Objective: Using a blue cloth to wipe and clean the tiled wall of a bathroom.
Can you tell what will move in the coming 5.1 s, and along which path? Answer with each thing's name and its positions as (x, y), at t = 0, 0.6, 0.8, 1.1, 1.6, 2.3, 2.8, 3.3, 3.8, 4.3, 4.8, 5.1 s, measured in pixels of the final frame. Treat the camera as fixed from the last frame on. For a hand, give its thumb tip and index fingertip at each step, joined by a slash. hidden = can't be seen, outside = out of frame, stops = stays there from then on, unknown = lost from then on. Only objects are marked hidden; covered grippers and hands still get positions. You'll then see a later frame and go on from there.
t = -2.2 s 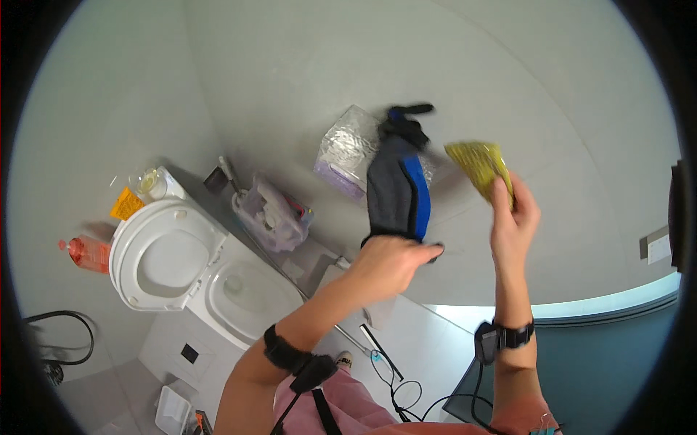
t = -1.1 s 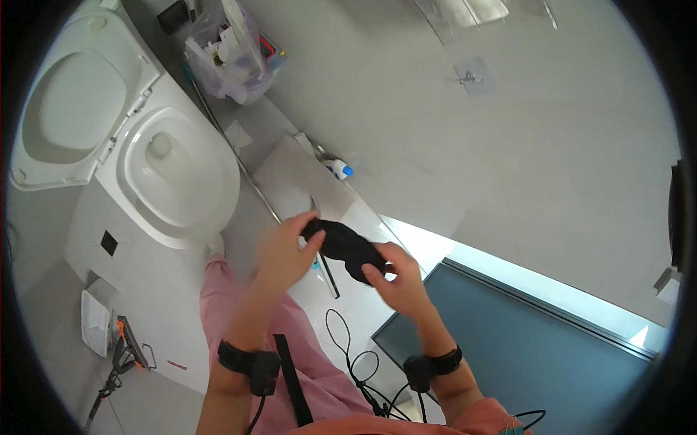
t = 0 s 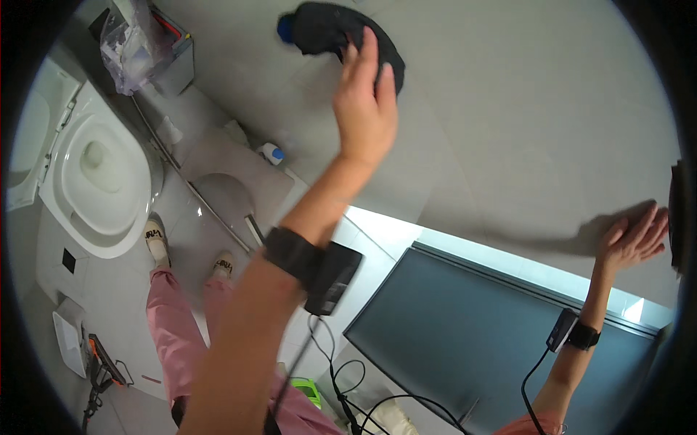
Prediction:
dark gray and blue cloth: (343, 37) (344, 39) (377, 116) (369, 14) (448, 234) (320, 211) (318, 199) (363, 30) (333, 140) (238, 42) (303, 134) (218, 31)
left hand: (393, 72)/(374, 33) (385, 99)/(384, 58) (400, 156)/(406, 121) (415, 71)/(404, 24) (438, 238)/(452, 226) (309, 216)/(309, 199) (225, 232)/(260, 224) (132, 264)/(132, 260) (127, 286)/(127, 282) (137, 288)/(137, 284) (128, 307)/(129, 303) (132, 300)/(133, 296)
right hand: (628, 215)/(654, 199) (625, 223)/(658, 210) (624, 224)/(657, 212) (621, 227)/(654, 213) (621, 234)/(654, 221) (606, 220)/(637, 199) (352, 208)/(335, 167) (373, 68)/(351, 42) (344, 158)/(339, 147) (251, 50)/(238, 34) (319, 129)/(311, 117) (229, 29)/(218, 15)

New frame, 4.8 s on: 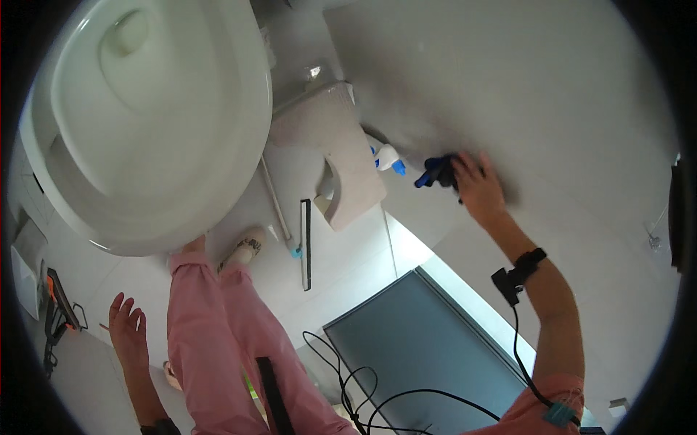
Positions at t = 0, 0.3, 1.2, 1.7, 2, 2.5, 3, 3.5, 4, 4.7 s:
dark gray and blue cloth: (442, 172) (468, 3) (433, 187) (472, 313) (556, 252) (450, 252) (462, 256) (462, 242) (452, 236) (451, 261)
left hand: (124, 306)/(122, 292) (132, 299)/(131, 286) (128, 308)/(126, 295) (127, 306)/(124, 292) (151, 294)/(151, 278) (135, 290)/(136, 277) (141, 282)/(140, 266) (140, 283)/(139, 268) (149, 286)/(151, 270) (147, 284)/(148, 267)
right hand: (464, 182)/(460, 161) (487, 19)/outside (455, 216)/(452, 197) (475, 320)/(474, 315) (534, 283)/(543, 272) (460, 270)/(462, 259) (463, 268)/(466, 260) (464, 263)/(467, 249) (463, 268)/(465, 252) (458, 273)/(459, 262)

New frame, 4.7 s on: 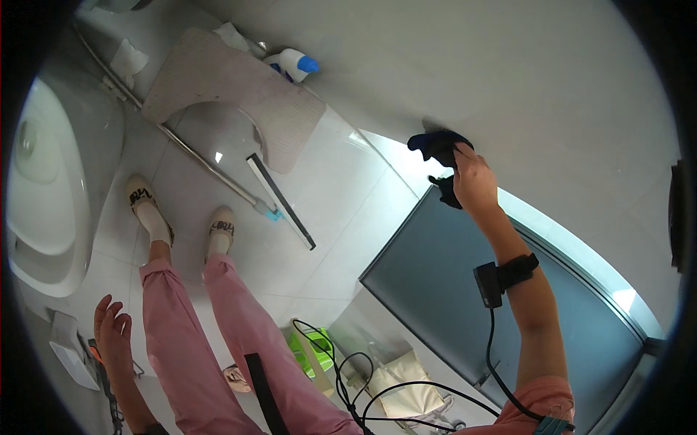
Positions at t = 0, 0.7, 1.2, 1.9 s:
dark gray and blue cloth: (443, 154) (426, 116) (552, 198) outside
right hand: (460, 168)/(456, 151) (455, 143)/(446, 122) (570, 228)/(569, 205) outside

